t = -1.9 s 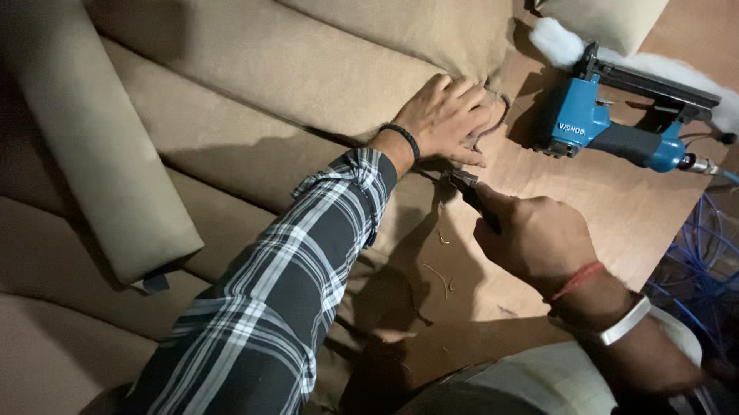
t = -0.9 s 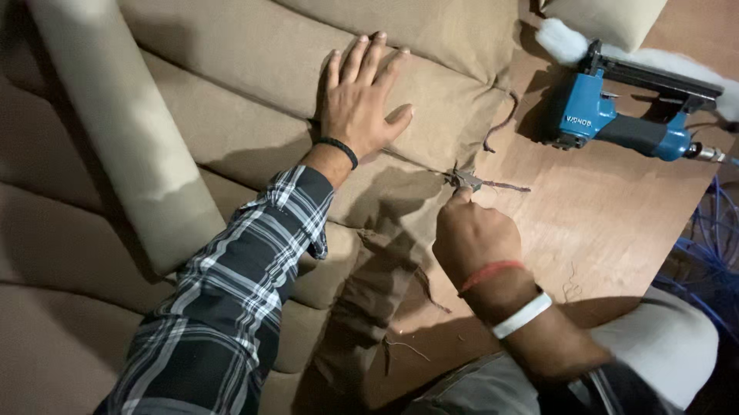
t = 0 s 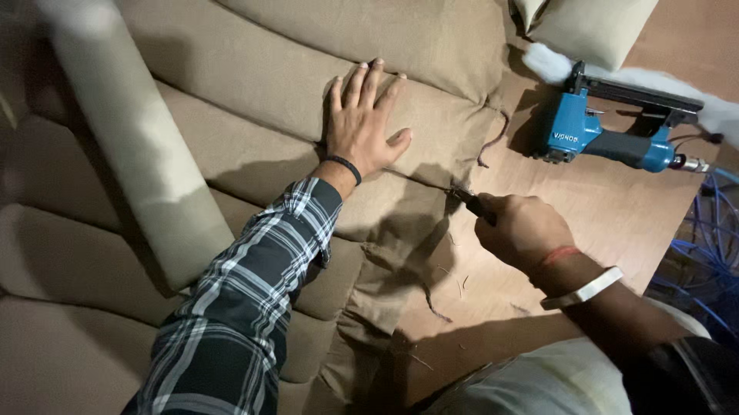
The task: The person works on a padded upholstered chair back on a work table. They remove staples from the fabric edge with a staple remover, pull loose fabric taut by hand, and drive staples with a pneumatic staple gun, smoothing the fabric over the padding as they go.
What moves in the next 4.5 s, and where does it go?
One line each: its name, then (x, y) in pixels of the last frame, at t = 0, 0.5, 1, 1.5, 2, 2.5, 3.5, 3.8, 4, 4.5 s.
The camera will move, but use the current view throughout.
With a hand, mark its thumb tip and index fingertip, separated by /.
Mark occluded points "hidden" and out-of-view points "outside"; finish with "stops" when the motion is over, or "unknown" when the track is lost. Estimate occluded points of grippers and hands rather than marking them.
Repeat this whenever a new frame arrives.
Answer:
black-handled staple remover: (475, 205) (470, 198) (478, 205) (475, 200) (481, 202) (445, 185) (497, 231) (496, 231) (495, 231) (505, 215)
left hand: (406, 134)/(399, 72) (402, 131)/(396, 71) (403, 132)/(397, 73) (404, 131)/(400, 74) (403, 128)/(397, 69) (402, 131)/(398, 75) (457, 166)/(448, 163) (456, 171)/(450, 165) (453, 177)/(450, 174) (442, 187)/(444, 176)
right hand: (483, 216)/(481, 211) (481, 211)/(477, 201) (484, 219)/(478, 196) (481, 215)/(481, 202) (482, 213)/(478, 194) (445, 203)/(454, 180) (500, 250)/(508, 230) (498, 247)/(506, 228) (497, 249)/(504, 229) (509, 229)/(504, 202)

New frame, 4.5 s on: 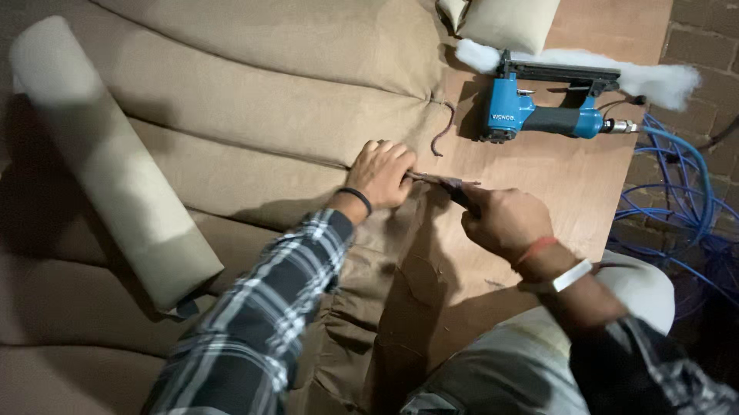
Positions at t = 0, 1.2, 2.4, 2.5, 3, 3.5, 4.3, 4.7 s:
black-handled staple remover: (463, 198) (456, 195) (466, 190) (466, 191) (471, 199) (463, 206) (461, 208) (507, 196)
left hand: (405, 182)/(405, 171) (408, 175)/(407, 161) (410, 169)/(407, 158) (412, 171)/(407, 161) (415, 167)/(411, 162) stops
right hand: (468, 211)/(461, 186) (469, 197)/(453, 184) (473, 198)/(471, 187) (475, 203)/(469, 184) (477, 212)/(481, 192) (463, 218)/(468, 197) (474, 230)/(475, 204) (503, 225)/(515, 192)

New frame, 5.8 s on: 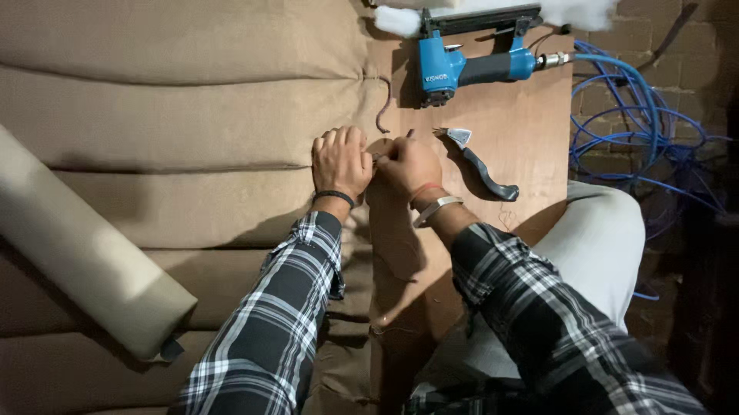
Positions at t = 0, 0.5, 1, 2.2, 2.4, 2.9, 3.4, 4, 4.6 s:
left hand: (363, 151)/(358, 144) (366, 147)/(358, 139) (358, 138)/(352, 128) (358, 141)/(352, 132) (357, 140)/(350, 132) (354, 139)/(354, 129) (227, 162)/(227, 159) stops
right hand: (381, 158)/(391, 156) (385, 157)/(391, 154) (376, 149)/(385, 146) (377, 154)/(386, 149) (377, 157)/(390, 152) (400, 158)/(396, 136) (369, 158)/(375, 134) (374, 161)/(374, 149) (379, 115)/(372, 137)

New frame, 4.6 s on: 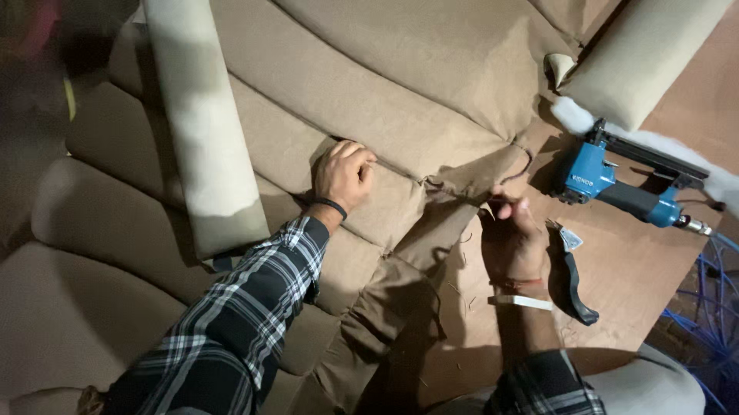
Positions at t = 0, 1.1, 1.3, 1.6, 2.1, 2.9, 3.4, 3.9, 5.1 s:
left hand: (366, 164)/(370, 160) (404, 196)/(406, 186) (405, 195)/(406, 185) (407, 193)/(407, 184) (406, 190)/(408, 182) (413, 199)/(417, 182) (413, 196)/(425, 178) (415, 197)/(417, 186) (438, 227)/(442, 187)
right hand: (525, 205)/(507, 218) (542, 200)/(530, 208) (543, 201)/(533, 208) (526, 178)/(513, 197) (445, 188)/(449, 200) (451, 196)/(466, 193) (452, 194)/(460, 192) (456, 194)/(464, 192) (452, 183)/(465, 184)

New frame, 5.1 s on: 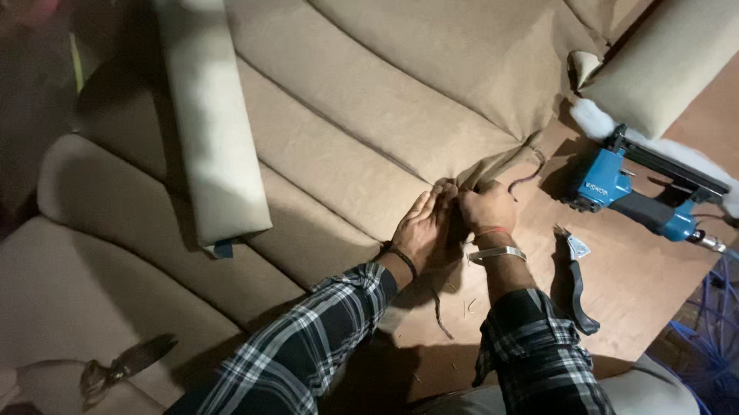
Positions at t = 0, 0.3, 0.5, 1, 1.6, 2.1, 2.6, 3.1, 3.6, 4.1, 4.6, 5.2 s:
blue pneumatic staple gun: (636, 189) (636, 189) (631, 179) (601, 168) (471, 176) (465, 175) (463, 175) (469, 175) (517, 183) (580, 194) (580, 194) (569, 175)
left hand: (445, 230)/(452, 190) (438, 229)/(448, 185) (457, 238)/(451, 184) (453, 224)/(451, 183) (450, 231)/(442, 205) (452, 231)/(444, 201) (452, 232)/(442, 207) (454, 232)/(447, 207) (435, 253)/(450, 223) (399, 191)/(384, 150) (442, 239)/(428, 187) (459, 262)/(434, 200)
right hand: (463, 186)/(476, 187) (508, 193)/(516, 184) (630, 223)/(661, 197) (608, 204)/(611, 177) (476, 194)/(488, 183) (474, 204)/(488, 189) (466, 196)/(481, 181) (478, 198)/(492, 180) (516, 196)/(521, 178) (456, 226)/(483, 209) (459, 224)/(473, 226) (545, 205)/(595, 172)

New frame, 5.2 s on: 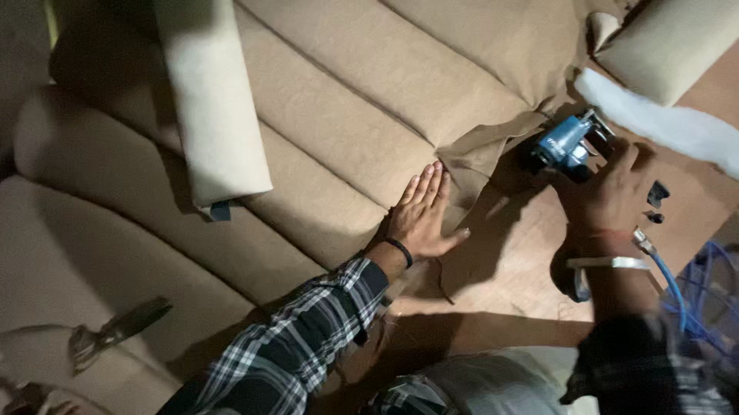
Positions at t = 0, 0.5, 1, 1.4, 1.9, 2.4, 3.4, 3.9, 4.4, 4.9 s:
blue pneumatic staple gun: (577, 150) (538, 155) (463, 157) (461, 156) (452, 163) (446, 175) (439, 196) (440, 200) (429, 199) (460, 246)
left hand: (463, 234)/(440, 172) (463, 220)/(447, 171) (456, 226)/(443, 190) (457, 239)/(444, 191) (436, 244)/(435, 205) (436, 251)/(428, 208) (422, 262)/(409, 224) (421, 262)/(414, 229) (416, 266)/(419, 240) (385, 173)/(367, 120)
right hand: (551, 179)/(604, 146) (549, 195)/(571, 183) (453, 173)/(466, 164) (455, 177)/(472, 169) (445, 182)/(467, 177) (452, 197)/(467, 190) (439, 218)/(454, 208) (438, 226)/(473, 209) (430, 223)/(447, 214) (459, 262)/(469, 254)

